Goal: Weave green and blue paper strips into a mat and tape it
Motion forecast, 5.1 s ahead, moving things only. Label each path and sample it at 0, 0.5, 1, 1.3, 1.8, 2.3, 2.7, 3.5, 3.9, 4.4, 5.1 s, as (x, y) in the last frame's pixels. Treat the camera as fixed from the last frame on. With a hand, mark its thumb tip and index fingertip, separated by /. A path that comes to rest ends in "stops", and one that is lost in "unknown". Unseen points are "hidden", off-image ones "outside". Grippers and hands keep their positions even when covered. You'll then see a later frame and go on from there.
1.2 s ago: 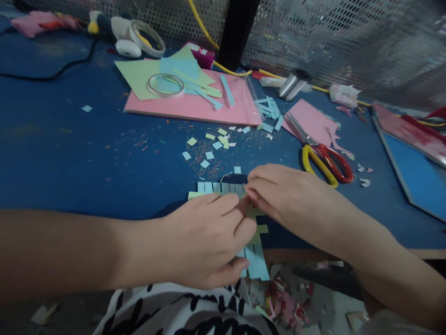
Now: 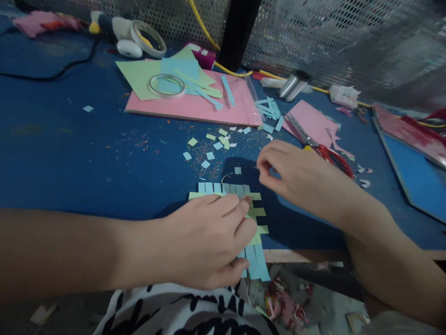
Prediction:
left hand: (245, 258)/(241, 229) (244, 260)/(238, 232) (245, 259)/(240, 231) (247, 258)/(241, 231) (246, 254)/(239, 233) (252, 259)/(244, 232) (249, 262)/(246, 230) (241, 243)/(241, 232) (239, 240)/(234, 227) stops
right hand: (260, 168)/(259, 173) (276, 172)/(243, 167) (268, 181)/(244, 176) (264, 184)/(243, 180) (256, 193)/(239, 179) (254, 195)/(236, 179) (254, 192)/(237, 176) (256, 192)/(244, 179) (258, 192)/(243, 184) (261, 199)/(244, 193) (262, 199)/(245, 193)

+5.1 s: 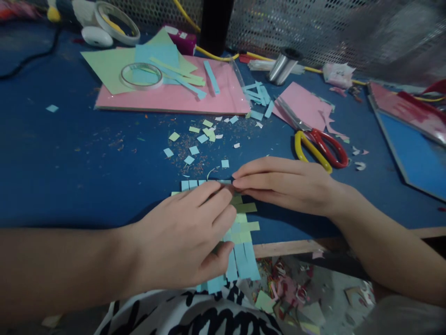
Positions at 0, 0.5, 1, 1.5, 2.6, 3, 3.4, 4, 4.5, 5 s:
green and blue woven paper mat: (223, 225) (223, 224) (227, 226) (221, 230) (210, 195) (224, 192) (225, 200) (221, 206) (219, 199) (218, 196)
left hand: (228, 238)/(221, 225) (229, 239)/(224, 227) (229, 242)/(221, 232) (220, 195)/(220, 204) (192, 169)/(179, 177) (195, 168)/(193, 173) (195, 172)/(194, 177) (191, 173)/(182, 185) (184, 170)/(186, 179) (183, 170)/(179, 182)
right hand: (250, 193)/(231, 187) (274, 196)/(243, 195) (272, 188)/(254, 196) (247, 184)/(239, 185) (229, 179)/(221, 150) (240, 170)/(228, 144) (197, 157)/(199, 159) (196, 162)/(198, 168) (200, 164)/(189, 148) (199, 165)/(198, 162)

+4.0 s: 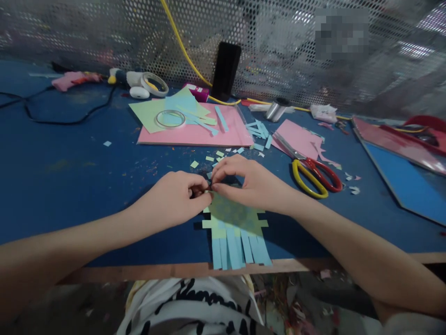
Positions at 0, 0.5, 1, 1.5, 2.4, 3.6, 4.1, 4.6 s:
green and blue woven paper mat: (236, 222) (234, 217) (234, 215) (235, 217) (235, 218) (246, 222) stops
left hand: (211, 195)/(203, 204) (205, 192)/(206, 200) (204, 192)/(201, 202) (206, 189)/(205, 200) (208, 193)/(204, 202) (205, 180)/(201, 181) (189, 159)/(187, 156) (174, 131)/(176, 129)
right hand: (215, 186)/(216, 191) (219, 188)/(211, 175) (217, 188)/(216, 186) (217, 185)/(214, 191) (222, 189)/(211, 174) (228, 193)/(216, 176) (225, 190)/(210, 181) (220, 196)/(212, 170)

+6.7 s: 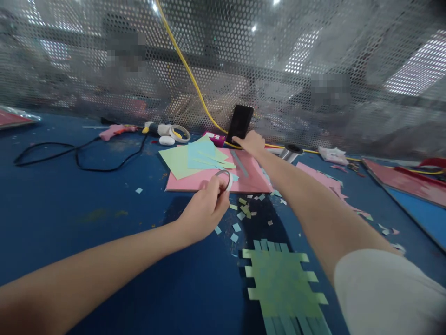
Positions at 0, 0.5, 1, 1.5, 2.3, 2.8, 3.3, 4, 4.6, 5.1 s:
thin white tape roll: (222, 181) (224, 183) (246, 210) (249, 214) (237, 203) (234, 203) stops
left hand: (225, 193)/(224, 197) (227, 197)/(235, 191) (249, 225)/(250, 224) (247, 227)/(249, 226) (244, 221)/(244, 227) (243, 220)/(243, 225) stops

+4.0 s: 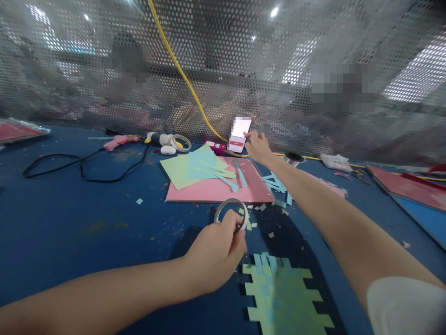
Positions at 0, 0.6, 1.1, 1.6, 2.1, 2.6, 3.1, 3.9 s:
thin white tape roll: (231, 217) (231, 217) (230, 218) (227, 209) (254, 217) (253, 224) (198, 167) (198, 174)
left hand: (241, 234)/(242, 239) (241, 234)/(241, 238) (241, 232)/(241, 237) (238, 227)/(241, 230) (266, 238)/(268, 242) (261, 245)/(265, 251) (208, 181)/(211, 180) outside

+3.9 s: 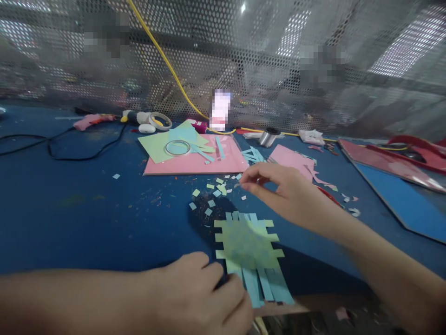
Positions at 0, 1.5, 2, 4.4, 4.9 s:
left hand: (242, 309)/(236, 297) (225, 264)/(223, 245) (225, 262)/(224, 243) (221, 265)/(221, 251) (224, 262)/(222, 243)
right hand: (245, 183)/(241, 187) (225, 212)/(225, 221) (227, 211)/(226, 219) (226, 224)/(227, 229) (223, 216)/(225, 226)

